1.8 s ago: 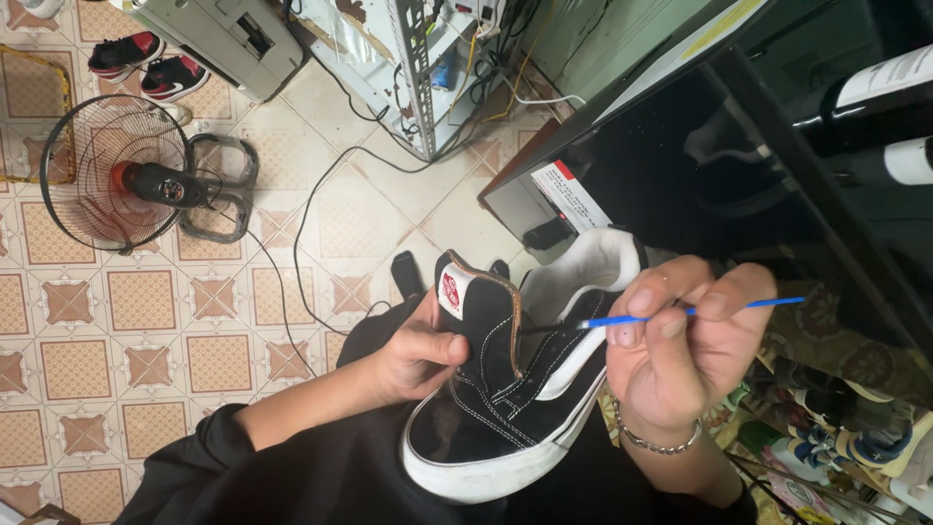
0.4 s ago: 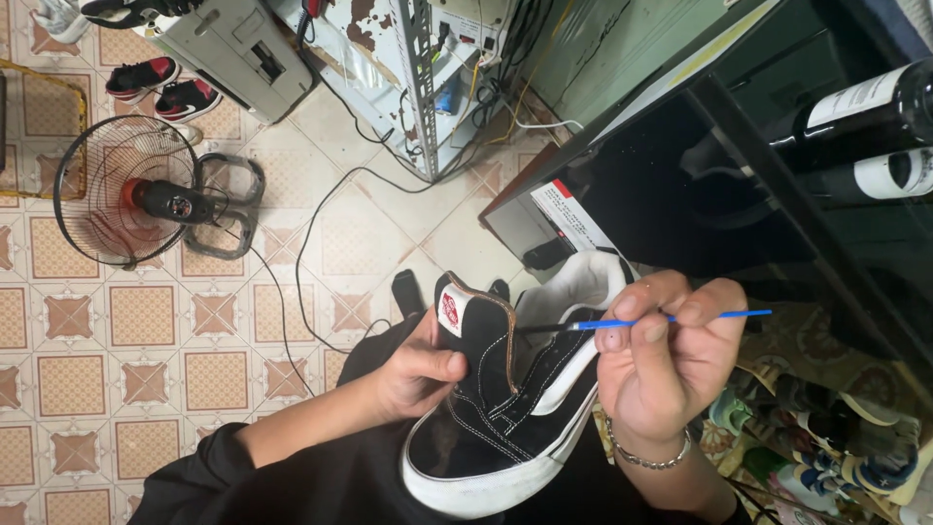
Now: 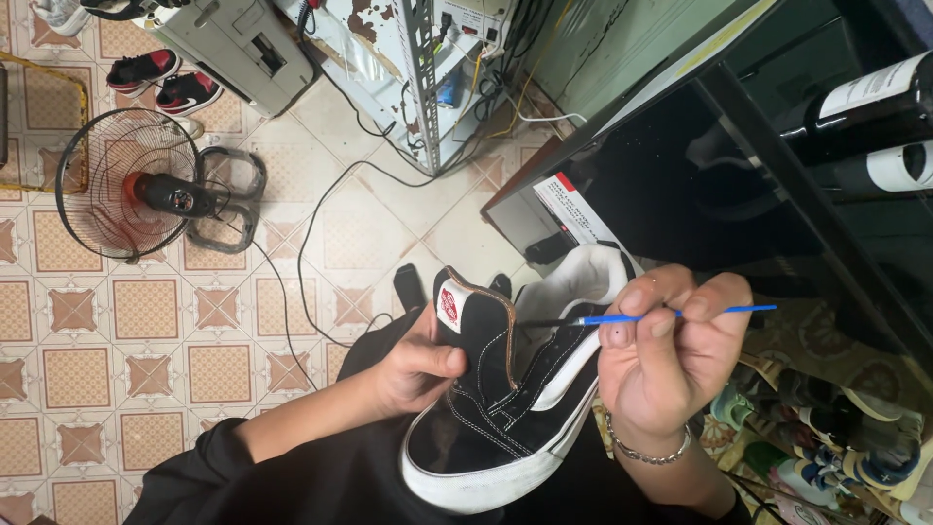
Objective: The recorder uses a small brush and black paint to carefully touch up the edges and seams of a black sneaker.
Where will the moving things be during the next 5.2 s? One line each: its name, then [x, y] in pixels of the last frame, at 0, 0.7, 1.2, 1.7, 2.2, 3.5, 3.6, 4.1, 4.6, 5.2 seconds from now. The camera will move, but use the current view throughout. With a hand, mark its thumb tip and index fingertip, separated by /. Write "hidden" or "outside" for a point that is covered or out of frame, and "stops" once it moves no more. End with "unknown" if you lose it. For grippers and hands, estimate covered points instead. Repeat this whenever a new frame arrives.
black sneaker with white sole: [518, 379] [516, 379] [516, 380] [516, 378] [516, 379] [482, 331] [470, 317] [465, 325] [469, 325] [493, 348]
small blue paintbrush: [644, 316] [646, 312] [646, 312] [644, 311] [647, 316] [859, 350] outside outside outside outside
left hand: [461, 358]/[503, 313] [461, 359]/[502, 311] [461, 362]/[501, 311] [462, 362]/[505, 315] [464, 363]/[504, 314] [482, 373]/[489, 317] [477, 362]/[478, 306] [466, 349]/[464, 302] [470, 356]/[467, 303] [493, 381]/[492, 327]
right hand: [658, 310]/[688, 304] [658, 310]/[689, 303] [655, 309]/[686, 301] [654, 307]/[683, 302] [654, 312]/[682, 305] [916, 370]/outside outside outside outside outside

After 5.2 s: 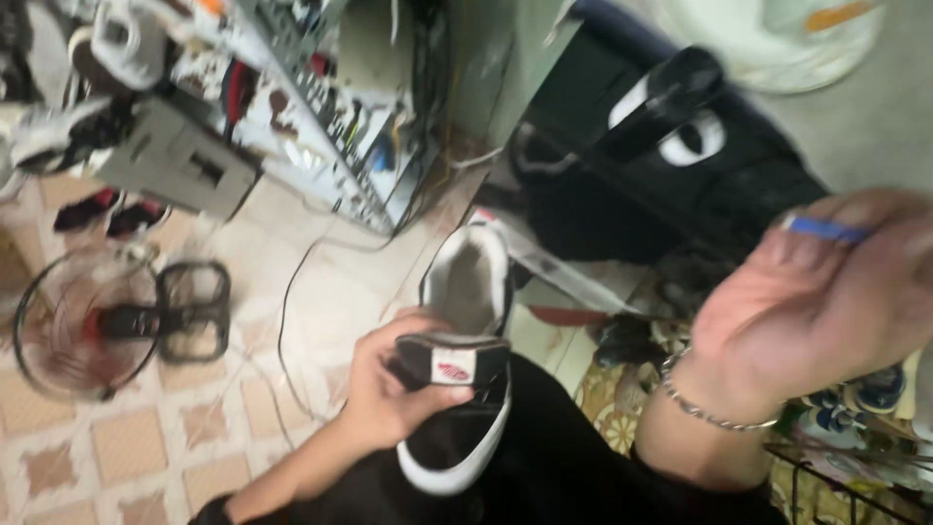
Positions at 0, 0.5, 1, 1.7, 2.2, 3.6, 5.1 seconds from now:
small blue paintbrush: [834, 230] [639, 337] [634, 337] stops
left hand: [466, 393]/[451, 343] [484, 409]/[471, 350] [487, 414]/[473, 355] [484, 412]/[471, 352] [483, 412]/[470, 353] [479, 413]/[467, 352] [474, 409]/[460, 351]
right hand: [857, 226]/[842, 239] [655, 325]/[676, 314] [640, 323]/[666, 311] [633, 324]/[659, 316] [641, 325]/[664, 315] [637, 325]/[661, 321] [635, 324]/[656, 320]

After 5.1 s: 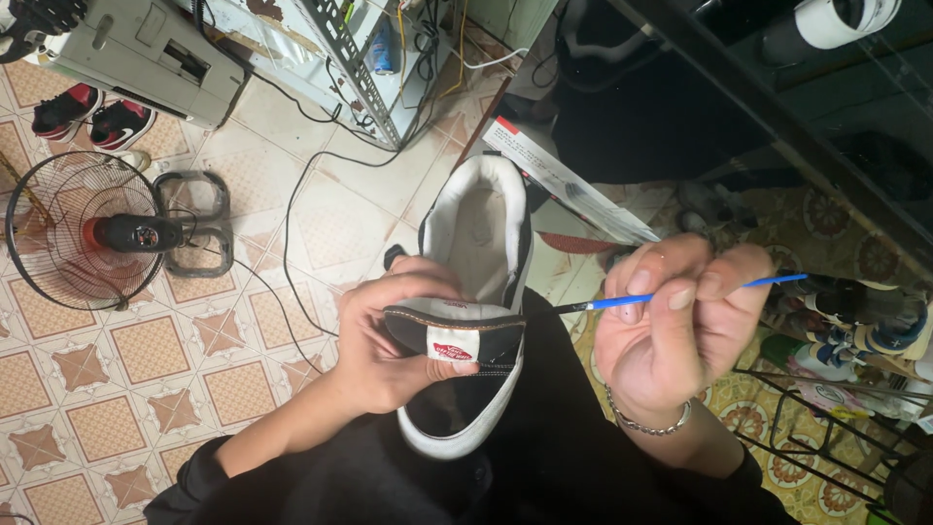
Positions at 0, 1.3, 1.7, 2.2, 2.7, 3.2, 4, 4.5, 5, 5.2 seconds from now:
black sneaker with white sole: [466, 306] [399, 261] [401, 260] [402, 260] [401, 262] [404, 260] [406, 262] stops
small blue paintbrush: [671, 295] [645, 349] [643, 342] [639, 339] [645, 342] [647, 349] [653, 320] [649, 308] [657, 289] [649, 314]
left hand: [475, 371]/[462, 307] [429, 303]/[409, 280] [427, 306]/[414, 277] stops
right hand: [676, 286]/[701, 283] [627, 337]/[681, 335] [622, 328]/[676, 322] [622, 330]/[674, 329] [645, 334]/[693, 329] [621, 325]/[673, 333] [649, 303]/[691, 289] [658, 284]/[701, 279] [650, 269]/[686, 269] [648, 281]/[689, 268]

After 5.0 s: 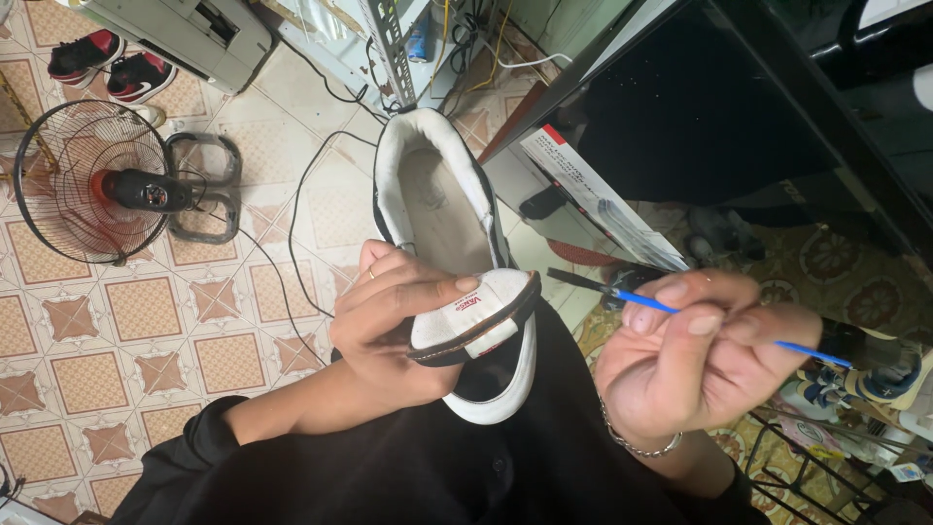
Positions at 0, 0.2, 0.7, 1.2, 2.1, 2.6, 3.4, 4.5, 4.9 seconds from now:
black sneaker with white sole: [456, 262] [454, 263] [437, 250] [389, 222] [384, 226] [415, 247] [414, 297] [429, 274] [398, 218]
small blue paintbrush: [700, 318] [694, 343] [724, 341] [722, 333] [714, 356] outside outside outside [722, 399]
left hand: [462, 310]/[464, 283] [466, 310]/[463, 283] [490, 320]/[466, 294] [449, 303]/[470, 303] [451, 304]/[466, 307] [432, 326]/[453, 291] [460, 334]/[448, 304] [489, 321]/[469, 288] [469, 283]/[485, 274]
right hand: [696, 297]/[732, 302] [697, 310]/[741, 303] [719, 311]/[749, 332] [712, 309]/[752, 310] [685, 340]/[746, 343] outside outside outside [732, 395]/[777, 387]

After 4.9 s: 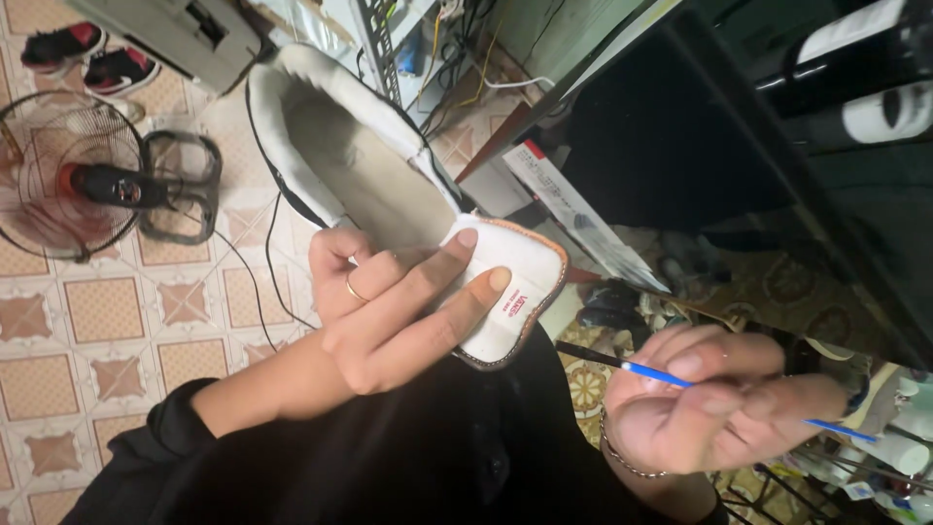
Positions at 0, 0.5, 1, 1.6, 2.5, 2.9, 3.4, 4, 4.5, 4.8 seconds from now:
black sneaker with white sole: [408, 207] [410, 212] [405, 212] [407, 211] [399, 217] [401, 217] [398, 215] [390, 216] stops
small blue paintbrush: [711, 392] [685, 372] [683, 388] [703, 376] [678, 410] [682, 403] [664, 421] [635, 423] [608, 427] [612, 424]
left hand: [473, 274]/[492, 263] [469, 278]/[494, 263] [460, 273]/[483, 265] [461, 284]/[484, 270] [455, 271]/[477, 262] [457, 271]/[478, 261] [453, 272]/[474, 261] [450, 273]/[470, 258] [448, 270]/[467, 252] [450, 270]/[463, 255]
right hand: [721, 387]/[762, 381] [676, 364]/[721, 363] [672, 372]/[707, 362] [708, 357]/[749, 363] [663, 399]/[705, 401] [671, 388]/[716, 388] [646, 398]/[693, 400] [637, 400]/[685, 407] [640, 436]/[677, 434] [643, 422]/[687, 429]

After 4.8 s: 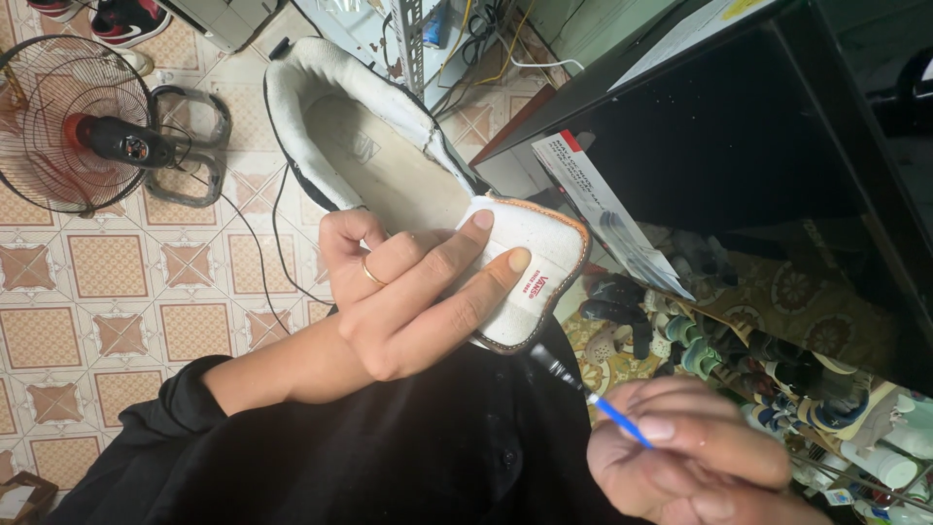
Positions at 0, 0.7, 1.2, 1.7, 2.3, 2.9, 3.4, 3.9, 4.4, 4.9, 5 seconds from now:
black sneaker with white sole: [423, 198] [422, 198] [426, 196] [442, 231] [414, 221] [409, 222] [410, 277] [465, 236] [422, 227] [430, 242] [429, 252]
small blue paintbrush: [641, 439] [631, 439] [678, 423] [684, 303] [515, 268] [534, 234] [511, 205] [635, 297] [745, 379] outside outside
left hand: [485, 261]/[507, 247] [482, 261]/[512, 244] [489, 261]/[513, 248] [455, 206]/[432, 176] [428, 191]/[405, 163] [413, 232]/[384, 180] [259, 193]/[318, 171] [404, 271]/[450, 211] [374, 223]/[426, 221] [368, 230]/[431, 254] [379, 233]/[429, 252]
right hand: [675, 440]/[725, 454] [654, 440]/[696, 445] [682, 405]/[730, 424] [701, 338]/[688, 290] [418, 324]/[481, 229] [420, 300]/[483, 227] [488, 344]/[512, 217] [583, 218]/[562, 128] [853, 454]/[832, 376] outside outside

